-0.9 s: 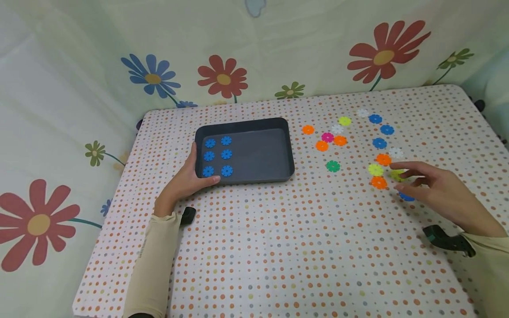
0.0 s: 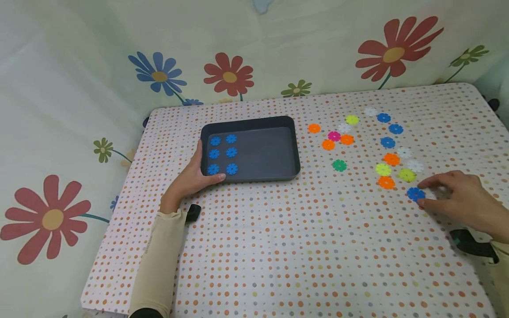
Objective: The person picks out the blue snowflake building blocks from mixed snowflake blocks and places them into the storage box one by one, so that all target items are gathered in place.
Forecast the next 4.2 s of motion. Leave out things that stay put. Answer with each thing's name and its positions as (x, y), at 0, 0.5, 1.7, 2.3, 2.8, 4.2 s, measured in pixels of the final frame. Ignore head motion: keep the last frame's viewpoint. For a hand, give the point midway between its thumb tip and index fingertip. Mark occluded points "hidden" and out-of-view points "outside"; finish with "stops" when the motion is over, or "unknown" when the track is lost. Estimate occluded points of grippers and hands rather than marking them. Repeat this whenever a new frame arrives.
blue snowflake block: (415, 193) (418, 195) (405, 180) (390, 171) (376, 167) (322, 148)
right hand: (433, 193) (437, 193) (422, 176) (407, 167) (391, 162) (336, 144)

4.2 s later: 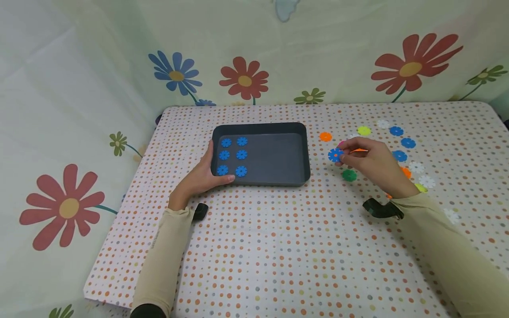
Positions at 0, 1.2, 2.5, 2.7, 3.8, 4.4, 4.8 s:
blue snowflake block: (336, 155) (295, 144) (258, 138) (257, 138) stops
right hand: (348, 152) (308, 141) (275, 136) (272, 137) (274, 139) (279, 131) (301, 125)

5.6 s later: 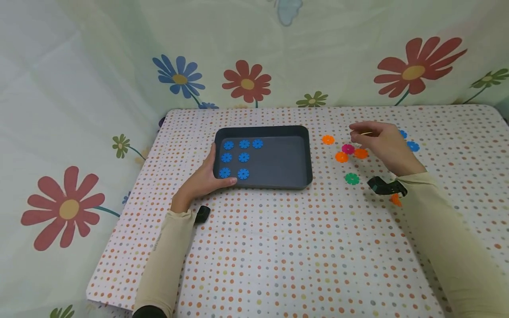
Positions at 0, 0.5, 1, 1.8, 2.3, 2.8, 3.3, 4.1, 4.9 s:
blue snowflake block: (402, 160) (402, 160) (402, 160) (404, 159) (403, 157) (400, 157) (383, 151) (339, 145) (305, 145)
right hand: (360, 130) (395, 141) (414, 149) (417, 159) (414, 158) (417, 154) (398, 147) (351, 140) (319, 139)

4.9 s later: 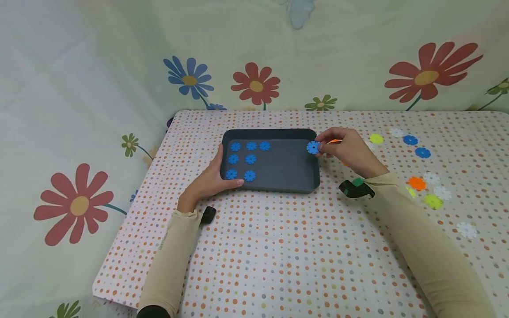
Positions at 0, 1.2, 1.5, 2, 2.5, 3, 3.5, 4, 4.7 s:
blue snowflake block: (313, 148) (278, 145) (269, 148) (266, 154) (265, 157) stops
right hand: (328, 143) (291, 142) (284, 145) (280, 150) (280, 153) (281, 154) (282, 150) (305, 139) (360, 130)

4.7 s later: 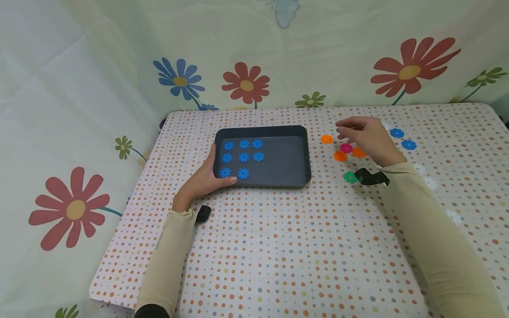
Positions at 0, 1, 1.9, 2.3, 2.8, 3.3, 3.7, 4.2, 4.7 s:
blue snowflake block: (409, 145) (409, 145) (408, 144) (410, 143) (410, 144) (404, 142) (391, 140) (372, 141) (353, 144)
right hand: (348, 125) (409, 130) (425, 144) (428, 144) (434, 141) (426, 138) (411, 136) (389, 138) (367, 140)

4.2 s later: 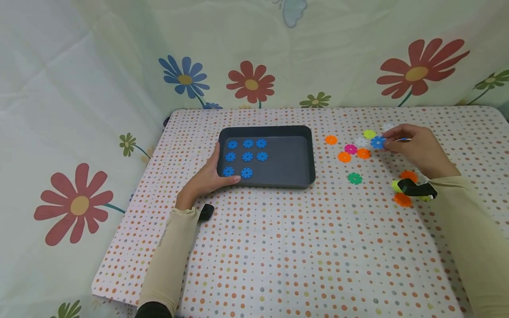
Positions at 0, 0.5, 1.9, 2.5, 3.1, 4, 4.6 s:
blue snowflake block: (378, 142) (358, 145) (306, 148) (282, 154) (267, 164) (264, 169) (263, 172)
right hand: (394, 140) (372, 141) (320, 143) (295, 150) (280, 160) (277, 165) (278, 166)

